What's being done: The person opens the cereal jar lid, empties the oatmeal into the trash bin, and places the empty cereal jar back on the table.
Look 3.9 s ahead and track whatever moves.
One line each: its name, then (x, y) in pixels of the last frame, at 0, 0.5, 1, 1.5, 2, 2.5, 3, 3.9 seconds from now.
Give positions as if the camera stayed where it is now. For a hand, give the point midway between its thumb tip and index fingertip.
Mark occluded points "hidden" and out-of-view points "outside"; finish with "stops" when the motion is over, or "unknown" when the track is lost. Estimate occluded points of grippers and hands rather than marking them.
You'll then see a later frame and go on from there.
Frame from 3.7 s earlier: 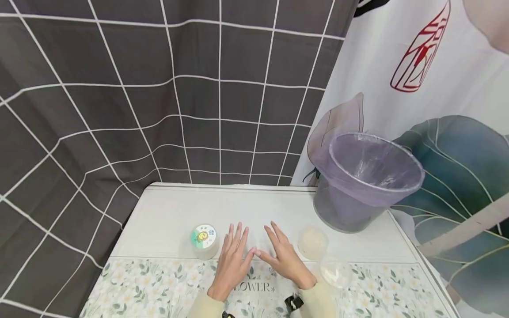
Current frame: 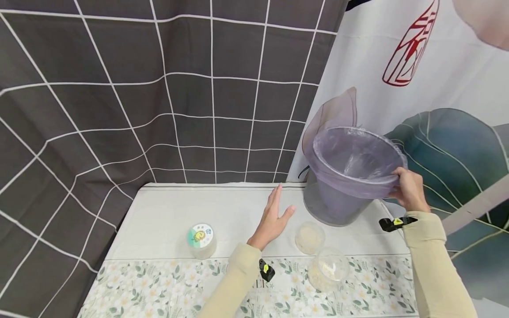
gray trash bin with purple liner: (351, 175) (330, 175) (310, 176) (284, 179) (265, 185) (255, 190) (258, 191) (258, 194)
left hand: (291, 195) (284, 193) (273, 186) (253, 178) (233, 187) (220, 193) (214, 195) (214, 207)

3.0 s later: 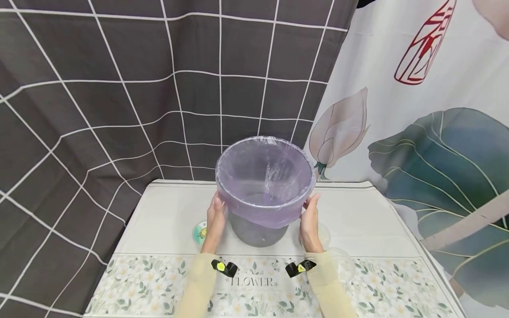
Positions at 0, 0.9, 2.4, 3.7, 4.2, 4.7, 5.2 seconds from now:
clear plastic oatmeal jar: (336, 271) (336, 271) (336, 271) (336, 271) (336, 271) (336, 271) (317, 268)
clear plastic jar lid: (341, 264) (341, 264) (341, 264) (341, 264) (341, 264) (341, 264) (327, 262)
left hand: (220, 193) (220, 205) (225, 211) (251, 243) (278, 253) (296, 260) (309, 265)
right hand: (314, 192) (307, 205) (306, 205) (299, 242) (320, 253) (326, 256) (325, 254)

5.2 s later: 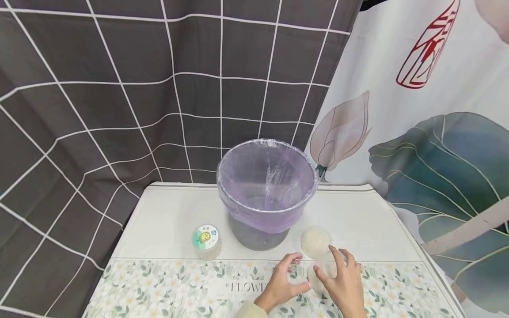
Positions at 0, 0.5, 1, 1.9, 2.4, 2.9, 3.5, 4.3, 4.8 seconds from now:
clear plastic oatmeal jar: (322, 277) (304, 272) (297, 269) (273, 261) (266, 253) stops
clear plastic jar lid: (330, 268) (312, 259) (304, 257) (290, 251) (290, 246) (290, 246) (289, 248) stops
left hand: (311, 270) (312, 273) (303, 270) (279, 263) (267, 256) stops
right hand: (327, 259) (309, 254) (300, 251) (289, 244) (290, 240) (289, 240) (287, 240) (286, 241) (287, 245)

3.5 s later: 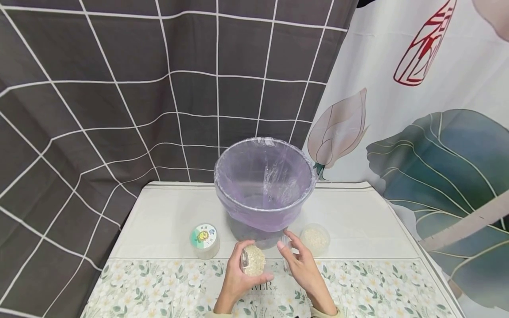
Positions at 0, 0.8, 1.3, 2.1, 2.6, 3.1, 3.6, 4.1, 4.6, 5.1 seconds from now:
clear plastic jar lid: (286, 247) (286, 247) (286, 249) (284, 250) (283, 252) (283, 253) (285, 253) (288, 262) stops
right hand: (285, 238) (284, 239) (285, 243) (283, 245) (280, 246) (279, 249) (283, 245) (290, 244) (289, 245) (285, 247)

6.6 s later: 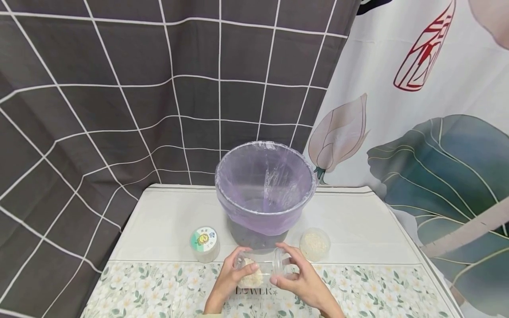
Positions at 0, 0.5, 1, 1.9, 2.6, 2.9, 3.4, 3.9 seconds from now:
right hand: (278, 262) (277, 266) (276, 271) (276, 276) (284, 256) stops

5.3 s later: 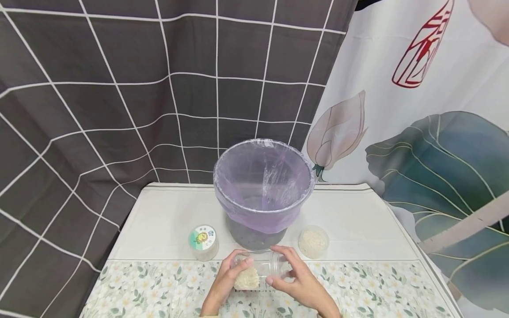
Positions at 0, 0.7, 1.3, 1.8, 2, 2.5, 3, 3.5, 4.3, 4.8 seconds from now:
clear plastic jar lid: (277, 267) (276, 273) (276, 276) (277, 279) (278, 277) (281, 277) (284, 277) (290, 276) (296, 277) (300, 281)
right hand: (273, 265) (272, 272) (271, 276) (272, 281) (275, 280) (276, 277) (278, 278) (284, 276) (291, 274) (295, 278)

